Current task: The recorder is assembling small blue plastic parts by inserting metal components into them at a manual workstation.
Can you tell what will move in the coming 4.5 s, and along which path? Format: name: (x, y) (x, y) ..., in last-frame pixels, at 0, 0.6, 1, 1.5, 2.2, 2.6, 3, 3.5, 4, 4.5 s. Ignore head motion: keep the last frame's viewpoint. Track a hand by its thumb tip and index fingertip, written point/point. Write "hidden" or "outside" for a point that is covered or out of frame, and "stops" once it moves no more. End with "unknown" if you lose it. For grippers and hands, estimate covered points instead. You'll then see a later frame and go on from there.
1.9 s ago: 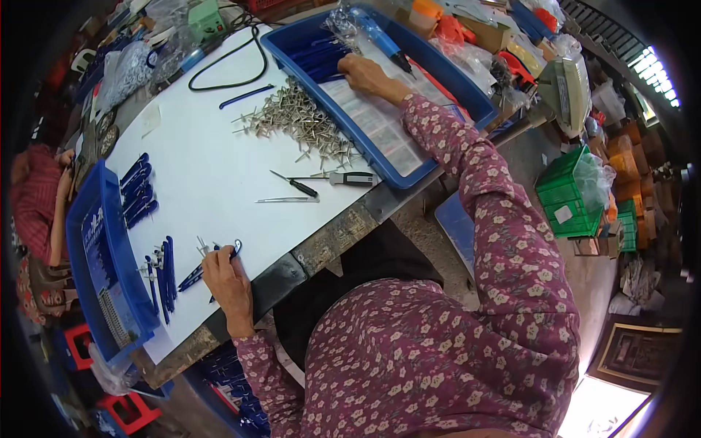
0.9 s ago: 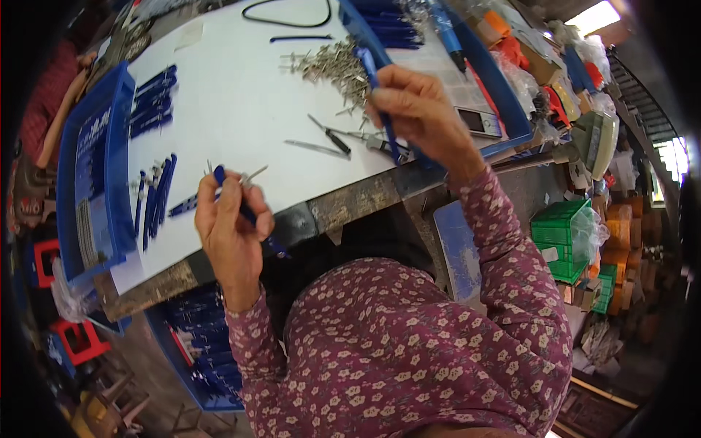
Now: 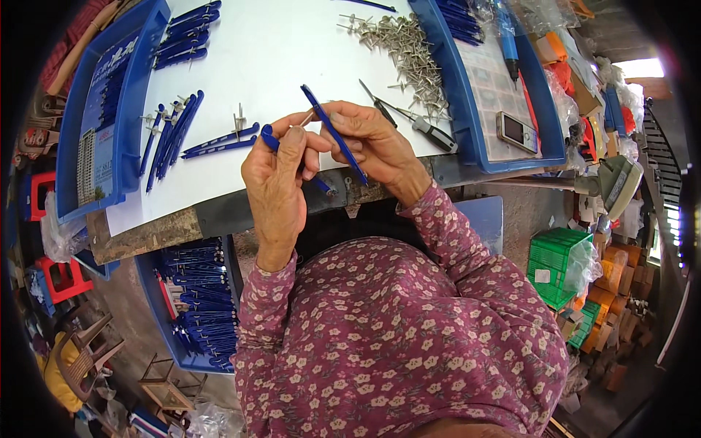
blue plastic leg with metal screw spindle: (300, 165) (296, 172) (291, 172) (293, 172) (296, 146) (281, 135) (275, 130) (275, 128) (300, 133) (299, 137)
blue slotted plastic leg: (335, 135) (328, 143) (324, 142) (328, 138) (344, 114) (341, 118) (340, 115) (335, 110) (351, 105) (348, 114)
left hand: (295, 130)/(308, 115) (288, 136)/(305, 122) (285, 136)/(302, 124) (288, 138)/(308, 126) (318, 117)/(319, 111) (320, 108)/(315, 110) (316, 103)/(309, 102) (306, 100)/(303, 93) (313, 96)/(320, 91) (317, 98)/(322, 96)
right hand: (337, 116)/(310, 116) (327, 127)/(308, 119) (321, 132)/(306, 122) (320, 125)/(310, 121) (335, 106)/(330, 103) (330, 96)/(337, 113) (326, 94)/(329, 106) (319, 89)/(328, 100) (329, 92)/(340, 89) (337, 100)/(334, 90)

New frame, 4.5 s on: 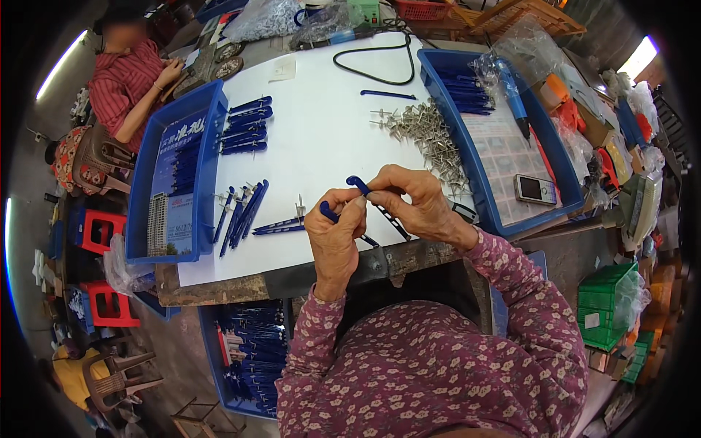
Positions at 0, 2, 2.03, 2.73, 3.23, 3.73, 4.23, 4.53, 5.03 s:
blue plastic leg with metal screw spindle: (347, 227) (362, 211) (361, 210) (348, 204) (356, 203) (360, 199) (360, 203) (366, 209) (349, 216)
blue slotted plastic leg: (381, 208) (368, 181) (367, 180) (365, 181) (391, 211) (396, 207) (388, 180) (372, 178) (374, 179)
left hand: (358, 198)/(362, 195) (380, 205)/(376, 209) (379, 204)/(375, 208) (371, 198)/(368, 200) (379, 195)/(375, 200) (368, 190)/(365, 192) (372, 197)/(368, 199) (380, 207)/(376, 208) (377, 216)/(373, 210)
right hand: (373, 198)/(370, 191) (381, 190)/(391, 209) (379, 190)/(389, 208) (391, 198)/(377, 191) (379, 187)/(388, 200) (375, 180)/(363, 174) (379, 197)/(368, 196) (375, 183)/(380, 206) (379, 175)/(352, 167)

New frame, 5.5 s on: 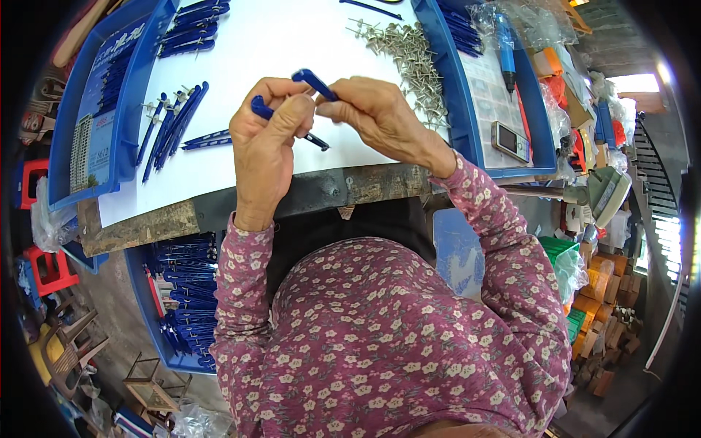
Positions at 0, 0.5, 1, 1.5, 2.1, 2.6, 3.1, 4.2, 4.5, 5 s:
blue plastic leg with metal screw spindle: (289, 126) (297, 133) (298, 131) (295, 135) (290, 135) (287, 114) (292, 115) (286, 110) (286, 113) (294, 130)
blue slotted plastic leg: (332, 97) (334, 104) (331, 101) (333, 111) (336, 116) (361, 113) (345, 113) (328, 77) (338, 122) (332, 102)
left hand: (306, 99)/(311, 93) (303, 89)/(309, 95) (306, 87)/(311, 96) (300, 95)/(302, 103) (309, 103)/(309, 107) (319, 104)/(317, 106) (327, 97)/(324, 99) (330, 107)/(325, 106) (327, 108)/(323, 107) (305, 105)/(298, 104)
right hand: (327, 107)/(324, 101) (334, 101)/(318, 116) (328, 103)/(320, 115) (340, 106)/(324, 131) (340, 111)/(320, 132) (392, 103)/(347, 133) (366, 123)/(342, 144) (388, 145)/(327, 132) (397, 135)/(326, 119) (338, 118)/(334, 102)

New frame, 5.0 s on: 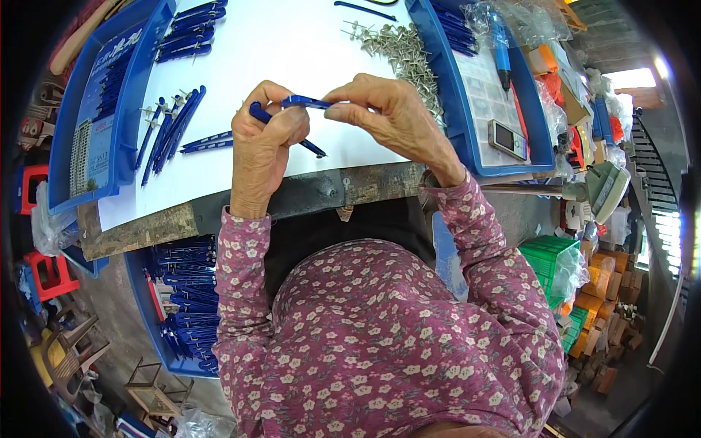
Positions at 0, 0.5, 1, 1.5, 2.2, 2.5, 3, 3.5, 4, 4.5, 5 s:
blue plastic leg with metal screw spindle: (288, 134) (306, 139) (319, 129) (321, 135) (315, 144) (317, 144) (318, 146) (318, 148) (288, 160) (269, 179) (269, 182)
blue slotted plastic leg: (326, 105) (330, 120) (355, 120) (354, 126) (344, 139) (347, 140) (355, 139) (357, 140) (324, 158) (293, 200) (288, 206)
left hand: (298, 109)/(292, 108) (299, 109)/(299, 103) (319, 119)/(332, 89) (321, 120)/(335, 96) (310, 126)/(326, 104) (311, 127)/(326, 105) (314, 131)/(331, 106) (315, 132)/(332, 107) (303, 186)/(292, 168) (270, 220)/(265, 207) (263, 214)/(257, 204)
right hand: (333, 121)/(329, 105) (321, 127)/(324, 128) (352, 105)/(335, 115) (355, 113)/(337, 116) (333, 132)/(323, 119) (335, 134)/(325, 121) (341, 132)/(331, 117) (343, 130)/(331, 118) (318, 161)/(314, 155) (312, 201)/(313, 176) (312, 208)/(294, 166)

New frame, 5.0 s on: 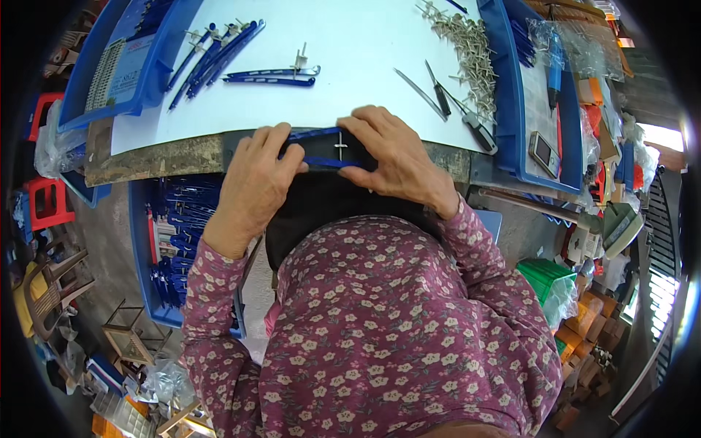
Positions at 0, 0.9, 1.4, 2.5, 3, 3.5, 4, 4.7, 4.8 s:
blue plastic leg with metal screw spindle: (310, 134) (257, 141) (327, 142) (217, 164) (281, 144) (342, 139) (242, 162) (239, 161) (293, 151)
blue slotted plastic leg: (325, 163) (264, 165) (334, 167) (224, 180) (287, 163) (344, 157) (248, 176) (245, 174) (299, 165)
left hand: (296, 166)/(293, 155) (232, 177)/(236, 161) (299, 167)/(300, 154) (201, 195)/(204, 180) (246, 173)/(253, 162) (306, 161)/(313, 148) (217, 189)/(224, 176) (215, 187)/(220, 173) (259, 175)/(265, 162)
right hand: (349, 172)/(342, 123) (303, 169)/(287, 121) (369, 178)/(361, 127) (264, 179)/(244, 146) (320, 172)/(308, 142) (375, 165)/(370, 129) (296, 171)/(286, 153) (283, 167)/(277, 150) (333, 163)/(327, 141)

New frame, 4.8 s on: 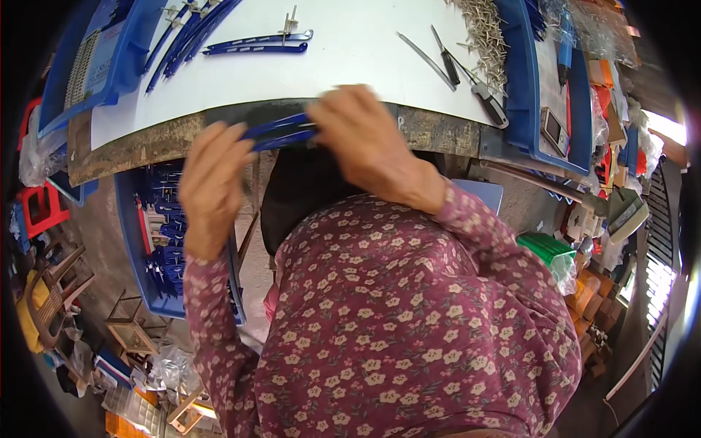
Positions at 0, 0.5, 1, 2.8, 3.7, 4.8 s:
blue plastic leg with metal screw spindle: (276, 125) (212, 132) (318, 112) (217, 142) (267, 119) (286, 70)
blue slotted plastic leg: (284, 140) (218, 143) (323, 126) (224, 146) (274, 119) (296, 72)
left hand: (240, 155)/(245, 139) (187, 163)/(192, 150) (284, 139)/(289, 122) (199, 167)/(196, 152) (278, 149)/(276, 133) (283, 102)/(291, 88)
right hand: (322, 137)/(313, 113) (254, 137)/(256, 130) (357, 126)/(355, 101) (253, 129)/(243, 114) (298, 49)/(278, 43) (322, 33)/(289, 24)

